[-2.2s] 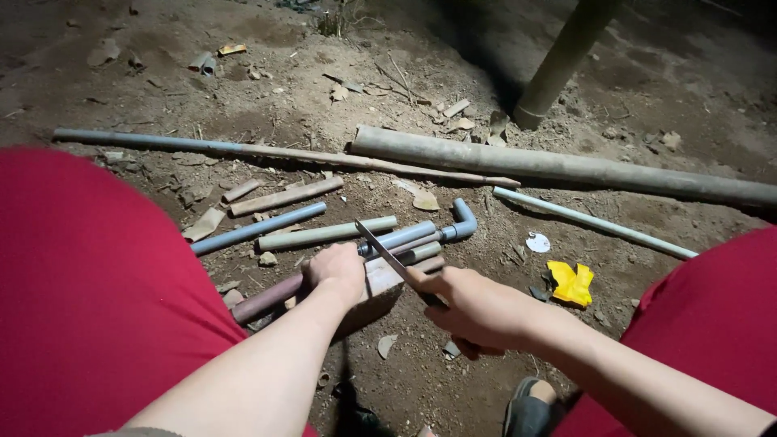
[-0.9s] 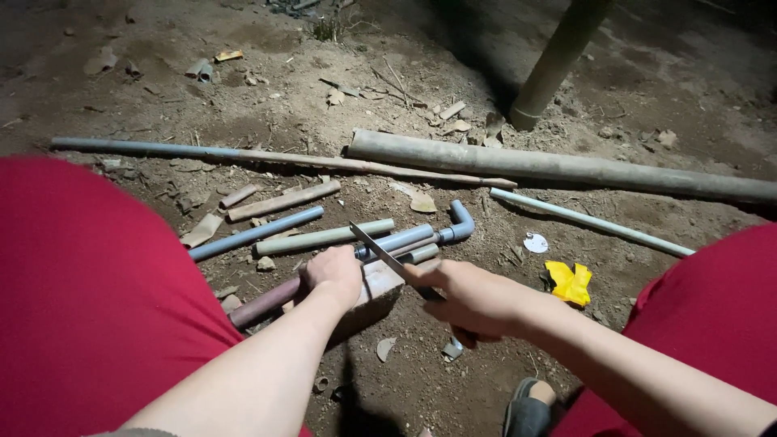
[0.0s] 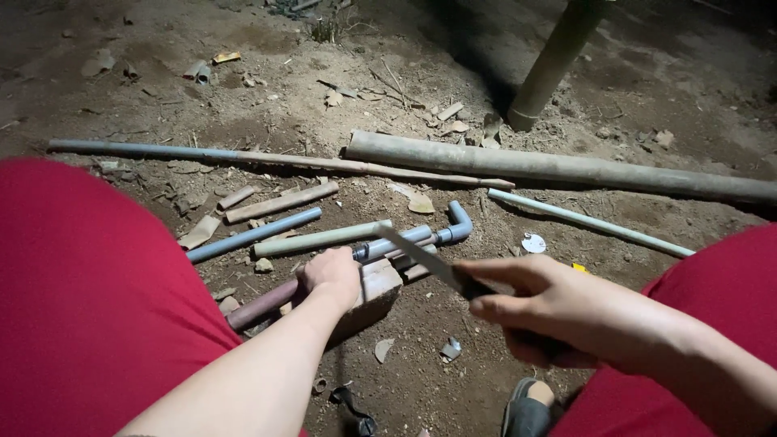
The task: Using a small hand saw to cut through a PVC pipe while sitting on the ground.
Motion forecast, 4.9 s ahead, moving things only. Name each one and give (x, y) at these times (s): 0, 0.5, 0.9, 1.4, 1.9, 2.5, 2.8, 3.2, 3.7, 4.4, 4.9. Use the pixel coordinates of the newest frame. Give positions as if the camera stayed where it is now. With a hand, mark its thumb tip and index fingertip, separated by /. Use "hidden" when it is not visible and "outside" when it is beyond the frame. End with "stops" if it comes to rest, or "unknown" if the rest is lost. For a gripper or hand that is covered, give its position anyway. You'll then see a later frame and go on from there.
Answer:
small hand saw: (449, 274) (410, 286) (410, 287) (385, 265) (401, 284) (395, 280) (391, 271) (396, 280) (378, 259) (381, 262) (375, 257)
right hand: (475, 317)/(445, 292) (427, 307)/(443, 325) (450, 337)/(423, 290) (420, 294)/(401, 274) (432, 341)/(426, 327) (440, 336)/(411, 302) (411, 317)/(413, 321) (430, 337)/(413, 312) (402, 300)/(400, 298) (406, 302)/(411, 308) (398, 297)/(397, 295)

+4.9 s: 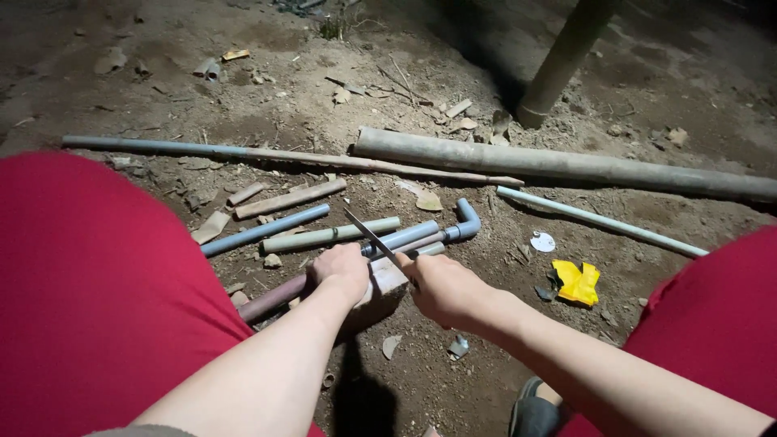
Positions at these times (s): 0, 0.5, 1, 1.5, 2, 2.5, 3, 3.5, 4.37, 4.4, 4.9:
small hand saw: (387, 252) (397, 260) (405, 272) (394, 257) (394, 256) (401, 266) (396, 270) (389, 265) (388, 273) (389, 275) (382, 262)
left hand: (363, 260)/(355, 264) (366, 262)/(357, 265) (361, 261)/(354, 266) (366, 263)/(357, 267) (365, 259)/(354, 266) (352, 264)/(351, 273) (349, 268)/(345, 266) (342, 274)/(341, 277) stops
right hand: (410, 291)/(409, 290) (419, 302)/(417, 304) (434, 329)/(422, 314) (418, 305)/(411, 298) (428, 298)/(406, 281) (439, 309)/(412, 296) (434, 323)/(412, 302) (428, 318)/(415, 325) (420, 319)/(403, 328) (426, 324)/(403, 318) (411, 306)/(401, 311)

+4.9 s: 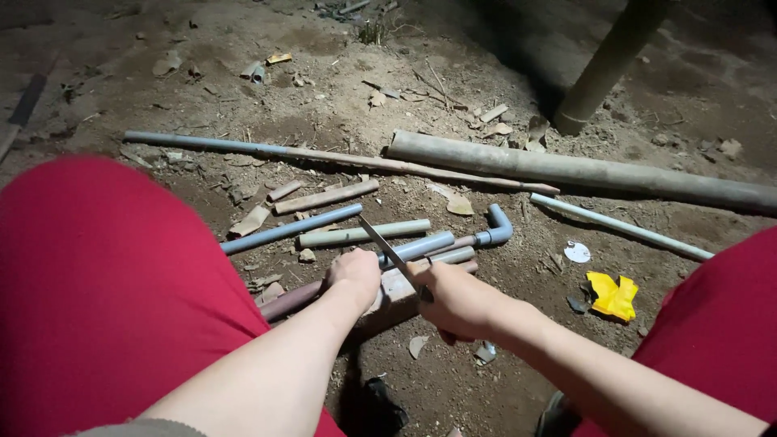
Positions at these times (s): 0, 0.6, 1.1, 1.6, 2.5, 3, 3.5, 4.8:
small hand saw: (402, 266) (399, 265) (401, 267) (407, 283) (401, 282) (408, 271) (413, 280) (415, 274)
left hand: (365, 272)/(362, 277) (362, 273)/(362, 276) (363, 268)/(360, 275) (361, 269)/(360, 275) (363, 267)/(360, 273) (367, 273)/(363, 272) (363, 270)/(363, 273) (373, 262)/(362, 258)
right hand: (429, 312)/(419, 317) (421, 302)/(421, 316) (429, 314)/(419, 318) (443, 348)/(413, 307) (438, 343)/(414, 313) (437, 311)/(433, 316) (442, 329)/(435, 327) (440, 328)/(433, 324)

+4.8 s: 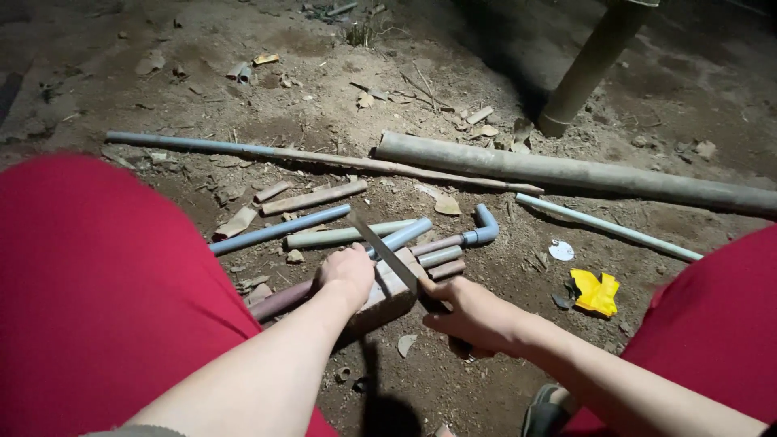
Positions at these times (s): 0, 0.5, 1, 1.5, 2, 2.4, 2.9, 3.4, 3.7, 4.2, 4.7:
small hand saw: (404, 273) (400, 275) (404, 276) (399, 277) (393, 268) (407, 276) (398, 275) (383, 258) (404, 280) (390, 267) (381, 256)
right hand: (430, 326)/(422, 322) (443, 312)/(413, 295) (436, 324)/(437, 336) (427, 317)/(422, 325) (414, 307)/(415, 319) (437, 314)/(431, 321) (427, 317)/(420, 317) (407, 298)/(405, 300) (437, 331)/(433, 339) (416, 311)/(408, 313) (409, 299)/(398, 300)

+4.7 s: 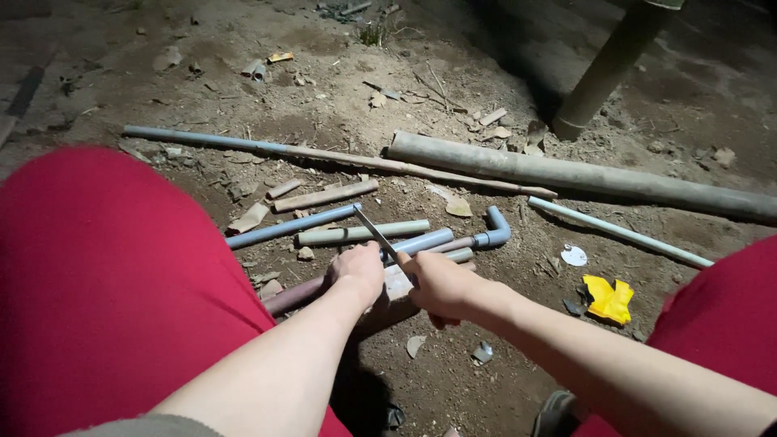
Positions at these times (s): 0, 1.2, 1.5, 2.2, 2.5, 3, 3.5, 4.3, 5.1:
small hand saw: (393, 254) (409, 276) (410, 267) (408, 265) (412, 272) (413, 270) (446, 264) (436, 264) (457, 227)
grey PVC pipe with maroon section and black tape: (410, 246) (408, 247) (408, 243) (407, 244) (408, 246) (408, 244) (412, 224) (401, 218) (412, 222)
left hand: (370, 259)/(369, 260) (365, 266)/(366, 267) (365, 265)/(365, 263) (369, 267)/(367, 267) (369, 269)/(368, 271) (371, 266)/(367, 267) (393, 238)/(389, 243) (367, 213)/(359, 232) (373, 206)/(375, 232)
right hand: (421, 298)/(409, 299) (437, 324)/(425, 326) (435, 308)/(439, 321) (435, 307)/(433, 315) (436, 314)/(434, 323) (436, 314)/(431, 315) (459, 310)/(454, 329) (450, 278)/(444, 297) (472, 263)/(458, 276)

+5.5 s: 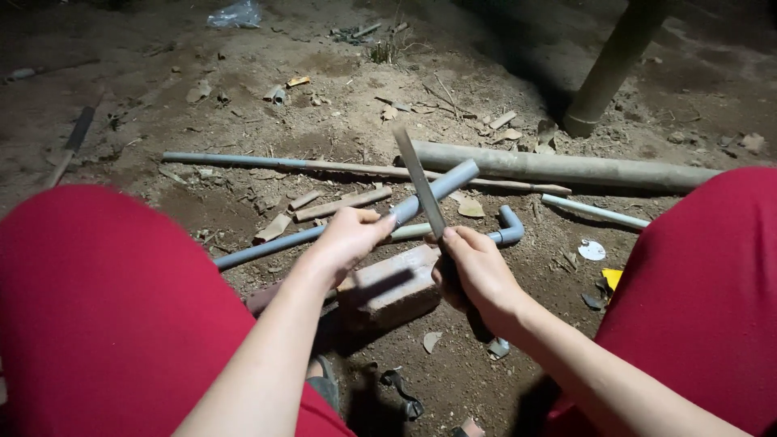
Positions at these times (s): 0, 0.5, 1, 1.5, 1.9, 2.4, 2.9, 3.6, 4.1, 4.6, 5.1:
small hand saw: (431, 210) (412, 237) (421, 234) (414, 237) (420, 233) (430, 216) (414, 231) (419, 229) (415, 222) (413, 221) (409, 218)
grey PVC pipe with maroon section and black tape: (404, 211) (395, 232) (398, 225) (408, 217) (402, 221) (403, 212) (409, 212) (407, 222) (407, 213) stops
left hand: (394, 224)/(389, 232) (390, 254)/(381, 234) (383, 243)/(383, 246) (380, 228)/(383, 237) (378, 231)/(384, 240) (378, 228)/(386, 234) (384, 231)/(385, 238) (395, 244)/(392, 227) (400, 238)/(386, 221) (399, 231)/(393, 236) (401, 220)/(396, 230)
right hand: (450, 230)/(431, 245) (432, 252)/(421, 282) (436, 256)/(423, 285) (433, 259)/(421, 289) (434, 258)/(427, 289) (441, 249)/(426, 278) (428, 257)/(427, 270) (436, 263)/(432, 267) (446, 264)/(441, 261) (450, 253)/(449, 272) (428, 247)/(432, 265)

